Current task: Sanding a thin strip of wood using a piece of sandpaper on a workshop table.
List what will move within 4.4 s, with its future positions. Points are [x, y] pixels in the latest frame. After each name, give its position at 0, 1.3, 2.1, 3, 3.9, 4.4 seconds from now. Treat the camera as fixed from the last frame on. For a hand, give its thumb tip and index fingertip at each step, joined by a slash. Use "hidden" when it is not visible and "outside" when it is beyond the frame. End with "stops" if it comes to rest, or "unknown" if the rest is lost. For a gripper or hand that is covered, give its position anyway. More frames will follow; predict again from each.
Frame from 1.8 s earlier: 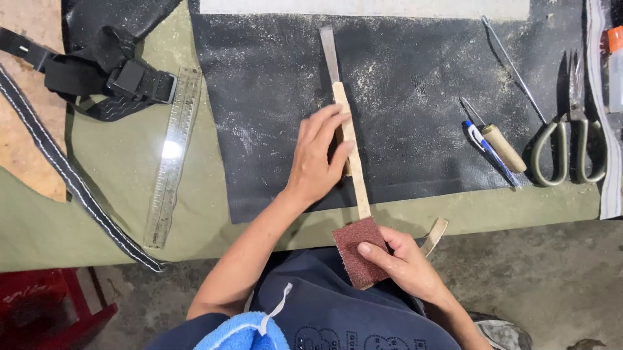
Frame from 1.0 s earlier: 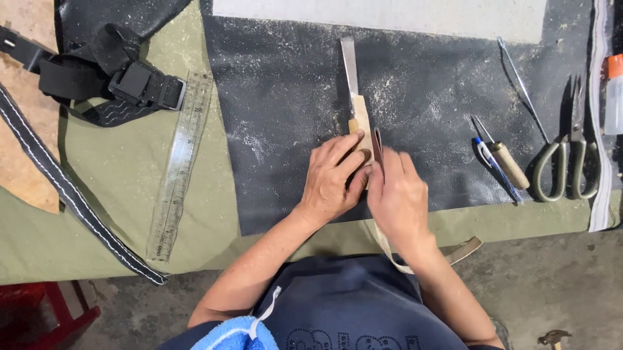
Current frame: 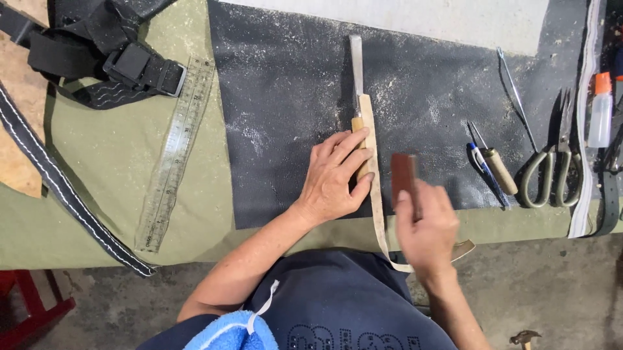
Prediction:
reddish-brown folded sandpaper: [405, 183] [389, 185] [391, 181] [382, 159] [375, 232] [382, 214]
long thin pale strip: [379, 222] [378, 220] [381, 220] [382, 230] [375, 196] [372, 181]
left hand: [373, 175]/[371, 156] [373, 178]/[370, 157] [373, 177]/[370, 157] [374, 176]/[374, 154] [367, 173]/[372, 153] [367, 169]/[370, 141]
right hand: [402, 195]/[406, 183] [387, 195]/[386, 184] [392, 194]/[388, 193] [379, 169]/[379, 157] [387, 234]/[377, 237] [395, 223]/[386, 218]

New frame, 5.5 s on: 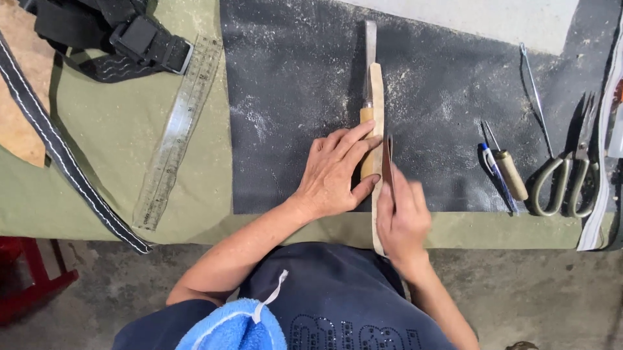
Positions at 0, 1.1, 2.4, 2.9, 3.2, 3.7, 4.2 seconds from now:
reddish-brown folded sandpaper: [387, 165] [385, 183] [384, 177] [382, 157] [407, 209] [385, 203] [400, 229]
long thin pale strip: [376, 202] [374, 199] [373, 202] [370, 206] [371, 204] [372, 206] [358, 213]
right hand: [385, 184]/[389, 167] [381, 203]/[384, 187] [386, 198]/[385, 184] [384, 178]/[385, 159] [423, 228]/[420, 211] [387, 220]/[388, 202] [419, 243]/[406, 213]

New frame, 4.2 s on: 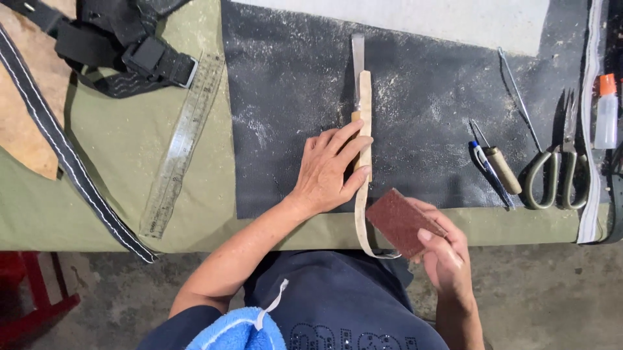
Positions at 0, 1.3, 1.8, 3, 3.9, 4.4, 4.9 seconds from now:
reddish-brown folded sandpaper: [402, 223] [421, 275] [501, 79] [404, 157] [392, 167] [385, 165] [380, 135]
long thin pale strip: [360, 209] [406, 229] [436, 76] [381, 34] [372, 39] [371, 45] [369, 47]
left hand: [367, 169]/[369, 141] [379, 192]/[382, 194] [391, 155]/[395, 153] [383, 117]/[377, 100] [375, 149]/[373, 135] stops
right hand: [421, 234]/[406, 208] [434, 281]/[432, 280] [500, 82]/[495, 62] [411, 173]/[419, 151] [392, 179]/[399, 159] [384, 178]/[387, 158] [378, 149]/[382, 125]

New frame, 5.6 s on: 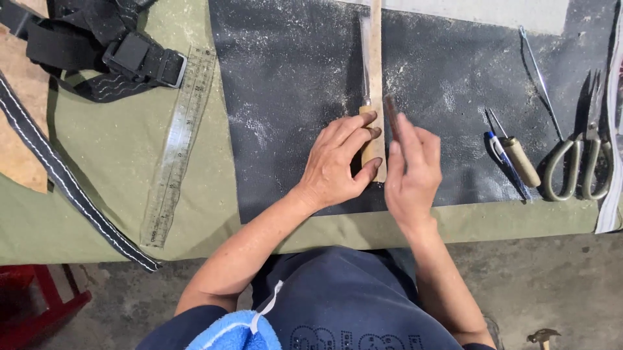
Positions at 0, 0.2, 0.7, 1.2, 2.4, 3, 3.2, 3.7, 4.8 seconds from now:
reddish-brown folded sandpaper: [392, 122] [384, 169] [393, 139] [398, 118] [394, 156] [392, 134] [393, 128] [393, 158] [392, 100]
left hand: [379, 160]/[377, 133] [376, 161]/[376, 132] [380, 166]/[376, 134] [382, 168]/[378, 137] [377, 147]/[374, 146] stops
right hand: [397, 142]/[401, 118] [387, 192]/[385, 169] [398, 152]/[395, 126] [407, 138]/[404, 115] [393, 169]/[393, 149] [390, 146]/[390, 124] [391, 145]/[392, 123] [391, 174]/[393, 153] [393, 119]/[390, 95]

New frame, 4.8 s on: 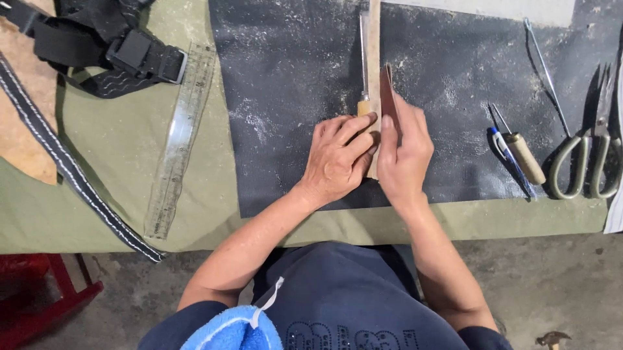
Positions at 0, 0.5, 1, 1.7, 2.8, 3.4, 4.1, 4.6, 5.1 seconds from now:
reddish-brown folded sandpaper: [387, 97] [419, 146] [407, 178] [413, 176] [371, 176] [366, 208] [365, 213] stops
long thin pale strip: [374, 35] [378, 37] [375, 41] [374, 24] [384, 5] [373, 54] [386, 34] [371, 43] [373, 52]
left hand: [376, 146]/[372, 144] [374, 147]/[371, 146] [374, 147]/[367, 149] [367, 147]/[364, 148] [374, 143]/[387, 129] [372, 51]/[373, 43] [388, 23]/[393, 10] [389, 26]/outside [369, 143]/[369, 137]
right hand: [388, 116]/[385, 93] [422, 161]/[425, 138] [414, 191]/[413, 171] [429, 188]/[425, 171] [380, 180]/[375, 174] [380, 210]/[373, 209] [376, 213]/[368, 213] [377, 215]/[366, 208] [379, 219]/[371, 214]

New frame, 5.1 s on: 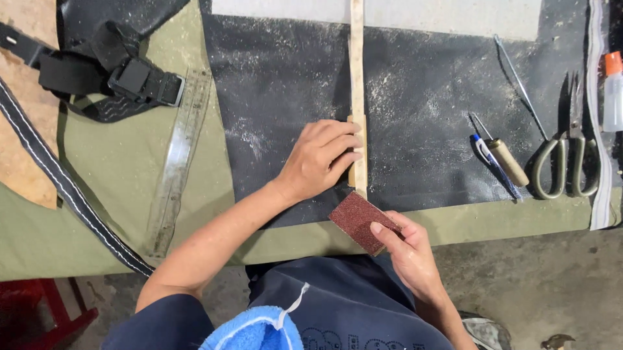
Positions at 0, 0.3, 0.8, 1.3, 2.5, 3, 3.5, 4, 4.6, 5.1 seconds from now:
reddish-brown folded sandpaper: [363, 223] [385, 228] [384, 179] [375, 162] [371, 168] [368, 128] [367, 115] [383, 209] [358, 239] [376, 251]
long thin pale strip: [357, 68] [358, 83] [363, 84] [360, 84] [355, 85] [354, 82] [350, 84] [354, 84] [362, 110] [359, 117]
left hand: [358, 152]/[358, 147] [359, 155]/[359, 154] [367, 164]/[367, 156] [364, 161]/[363, 155] [361, 160]/[358, 156] [362, 160]/[358, 157] [350, 155]/[351, 156] [356, 160]/[356, 156] [362, 172]/[365, 155] [359, 170]/[359, 162]
right hand: [374, 225]/[366, 220] [398, 240]/[391, 222] [383, 193]/[389, 178] [373, 174]/[375, 157] [369, 178]/[369, 161] [366, 139]/[369, 124] [369, 132]/[369, 114] [396, 219]/[390, 193] [372, 240]/[361, 235] [390, 257]/[379, 240]

